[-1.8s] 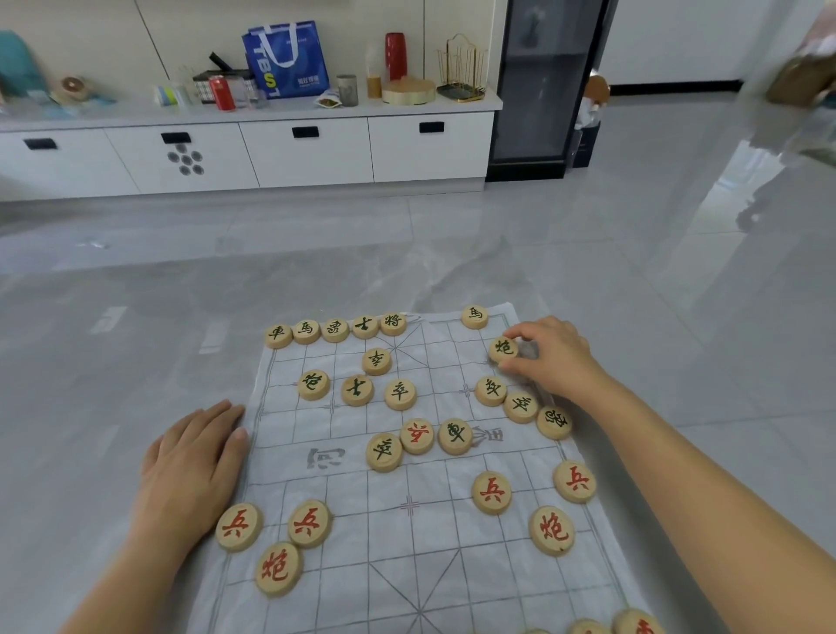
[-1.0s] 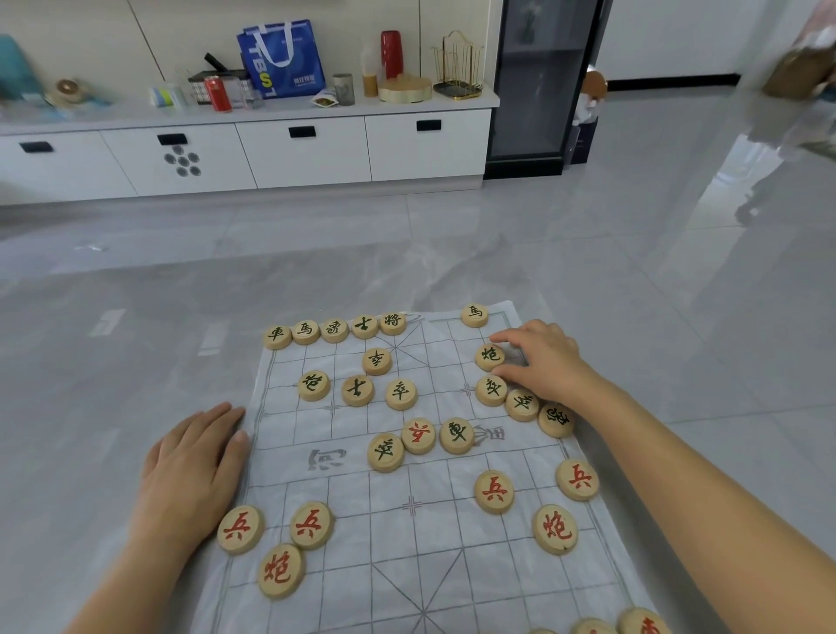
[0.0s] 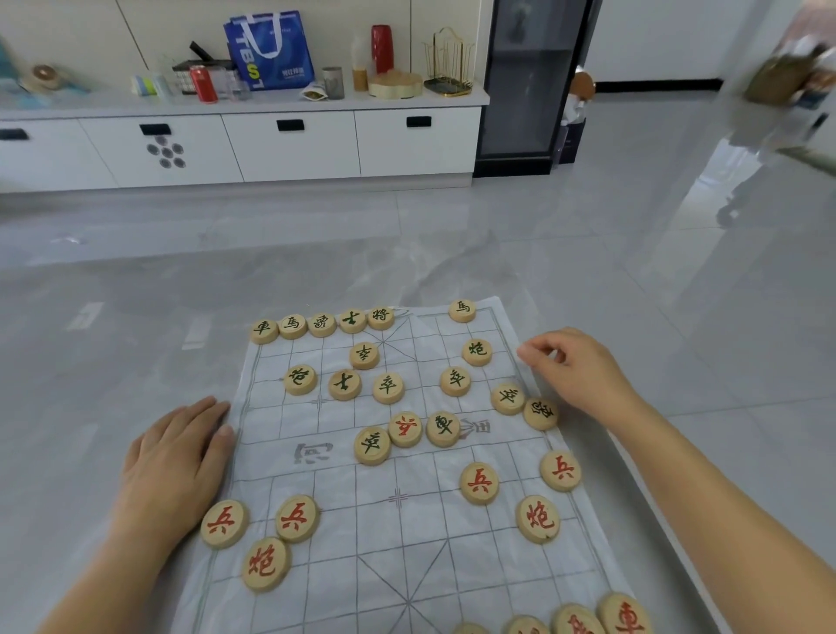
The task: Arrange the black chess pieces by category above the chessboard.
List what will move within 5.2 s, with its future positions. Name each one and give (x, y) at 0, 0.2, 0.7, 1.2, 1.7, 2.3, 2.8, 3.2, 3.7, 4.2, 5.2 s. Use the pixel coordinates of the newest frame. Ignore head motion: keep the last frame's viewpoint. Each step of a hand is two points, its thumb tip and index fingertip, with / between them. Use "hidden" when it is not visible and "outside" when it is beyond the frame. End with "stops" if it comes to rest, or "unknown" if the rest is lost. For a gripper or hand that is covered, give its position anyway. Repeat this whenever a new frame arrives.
black soldier chess piece: (507, 397) (506, 397) (519, 364) (514, 371) stops
black elephant chess piece: (541, 413) (541, 413) (541, 413) (541, 413) (543, 410) (496, 347) (448, 305) (438, 311) stops
black chariot chess piece: (443, 427) (443, 427) (443, 427) (443, 427) (443, 427) (443, 427) (443, 427) (443, 427) (443, 427) (443, 427) (494, 303)
right hand: (518, 348)/(520, 348) (500, 392)/(516, 370) (509, 375)/(509, 344) (505, 380)/(517, 356) (514, 408)/(557, 403) (485, 363)/(488, 331) (439, 316)/(443, 287) (433, 318)/(434, 293) (437, 312)/(445, 278) (448, 397)/(444, 359) (488, 304)/(499, 290)

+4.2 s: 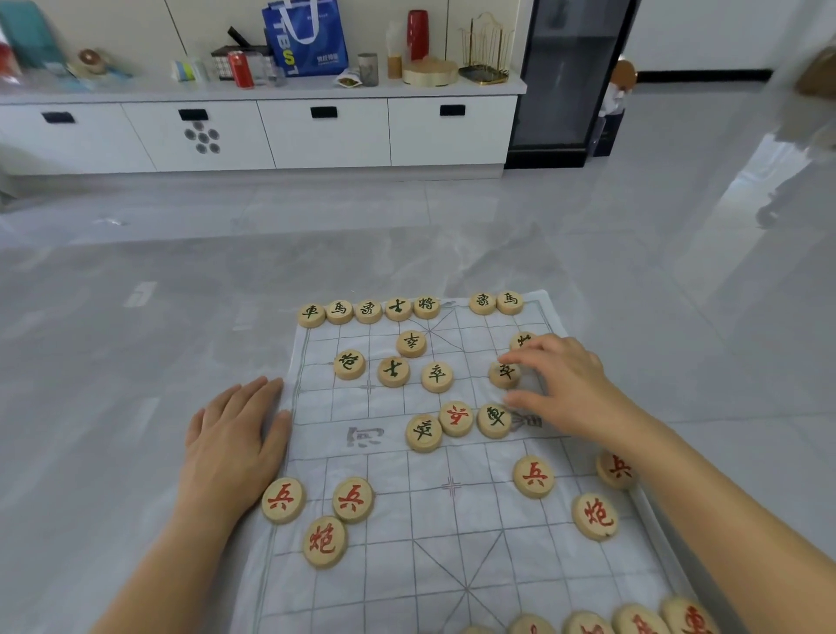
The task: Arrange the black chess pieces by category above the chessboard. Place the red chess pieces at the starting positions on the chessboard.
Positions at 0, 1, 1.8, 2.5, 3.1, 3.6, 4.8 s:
black chariot chess piece: (494, 420) (541, 296) (534, 301) stops
black advisor chess piece: (393, 371) (393, 371) (393, 371) (393, 371) (393, 371) (463, 306) hidden
right hand: (499, 389)/(494, 350) (535, 297)/(545, 283) (514, 319)/(525, 283) (428, 444)/(425, 394) (388, 394)/(392, 353) (451, 311)/(459, 286) (420, 342)/(428, 305)

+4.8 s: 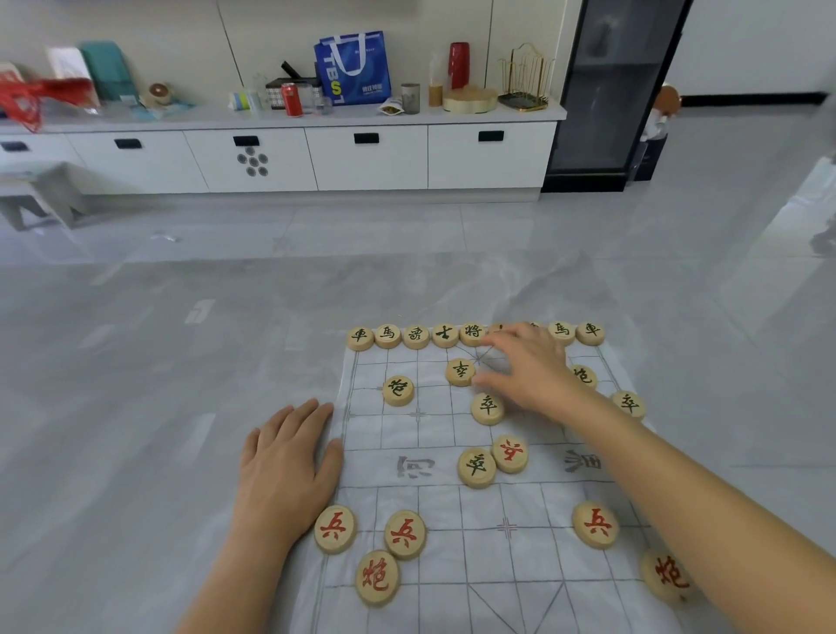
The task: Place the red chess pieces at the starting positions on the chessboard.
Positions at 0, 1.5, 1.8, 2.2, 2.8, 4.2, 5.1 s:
black cannon chess piece: (397, 390) (433, 356) (388, 375) (385, 384) stops
black soldier chess piece: (477, 467) (477, 467) (477, 467) (477, 467) (477, 467) (414, 412) (414, 412)
black soldier chess piece: (487, 408) (487, 408) (487, 408) (487, 408) (487, 408) (487, 406) (352, 410)
right hand: (470, 371)/(477, 333) (425, 360)/(435, 334) (384, 378)/(385, 349) (426, 355)/(431, 320) (469, 489)/(467, 441) (488, 401)/(495, 378) (339, 408)/(352, 387)

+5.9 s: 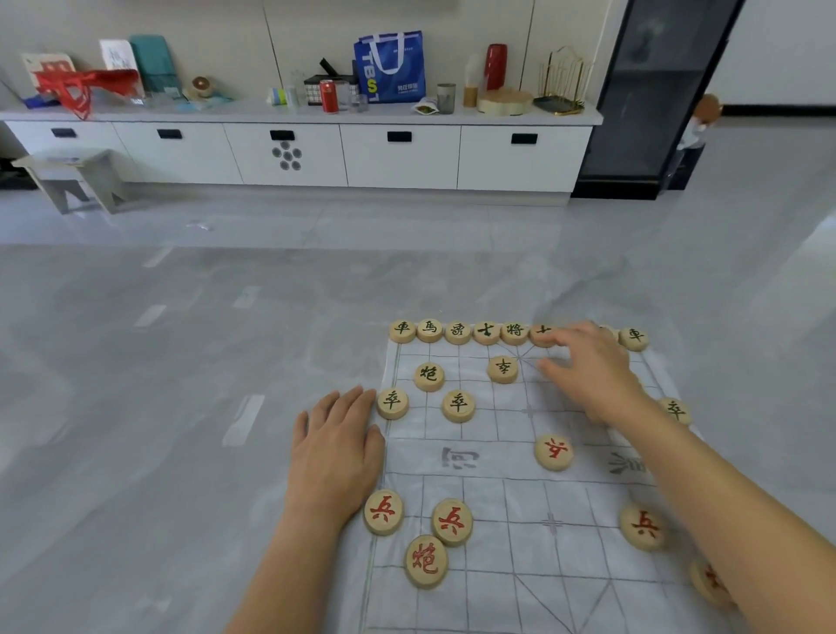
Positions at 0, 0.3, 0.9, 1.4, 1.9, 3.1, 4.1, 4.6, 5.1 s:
black soldier chess piece: (503, 369) (503, 369) (503, 367) (536, 394) (540, 396) (531, 410) stops
red soldier chess piece: (553, 452) (553, 452) (553, 452) (553, 452) (553, 452) (553, 452) (555, 520) stops
right hand: (539, 357)/(535, 333) (649, 346)/(631, 341) (497, 368)/(491, 346) (502, 394)/(559, 397) (529, 402)/(547, 391) (531, 408)/(526, 374) (532, 544)/(558, 495) (544, 539)/(544, 501) (499, 464)/(505, 404)

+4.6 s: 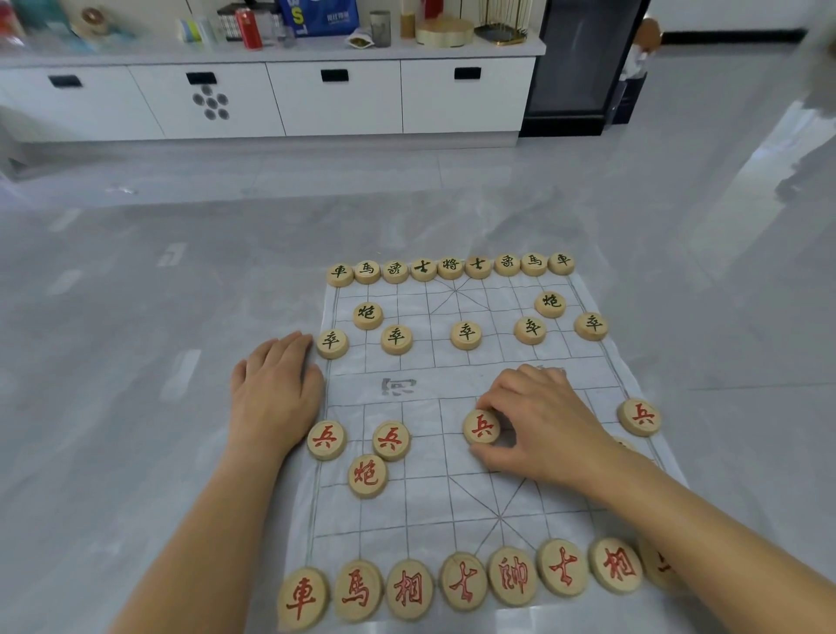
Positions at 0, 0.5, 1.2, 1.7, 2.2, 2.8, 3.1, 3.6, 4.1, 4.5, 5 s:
left hand: (311, 364)/(307, 337) (312, 364)/(309, 337) (318, 380)/(318, 361) (323, 374)/(327, 347) (328, 303)/(339, 279) (351, 283)/(336, 256) (343, 274)/(333, 259) (349, 278)/(340, 257) (355, 278)/(333, 244) (378, 280)/(370, 255) (401, 282)/(391, 255)
right hand: (472, 443)/(476, 415) (426, 382)/(434, 330) (331, 285)/(344, 267) (360, 287)/(372, 253) (365, 284)/(374, 249) (360, 279)/(369, 253) (361, 268)/(370, 256) (359, 276)/(367, 257) (390, 279)/(401, 235) (392, 281)/(397, 253) (421, 278)/(422, 246)

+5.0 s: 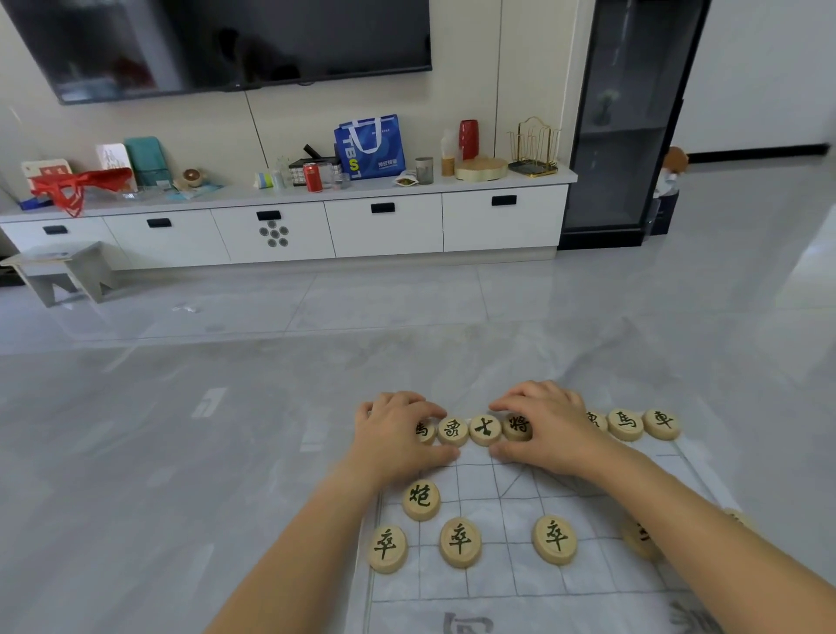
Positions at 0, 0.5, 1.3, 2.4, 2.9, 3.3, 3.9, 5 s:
black soldier chess piece: (741, 518) (741, 518) (741, 518) (741, 518) (741, 518) (740, 530) (743, 532) (754, 542)
left hand: (459, 443)/(446, 405) (463, 436)/(450, 413) (529, 440)/(508, 406) (590, 431)/(573, 407) (491, 462)/(470, 425) (664, 551)/(616, 482) (660, 537)/(633, 490) (439, 569)/(407, 498)
right hand: (485, 440)/(482, 396) (478, 437)/(482, 410) (546, 439)/(542, 400) (615, 433)/(610, 396) (679, 448)/(669, 411) (731, 559)/(713, 489) (724, 543)/(706, 490) (577, 552)/(566, 480)

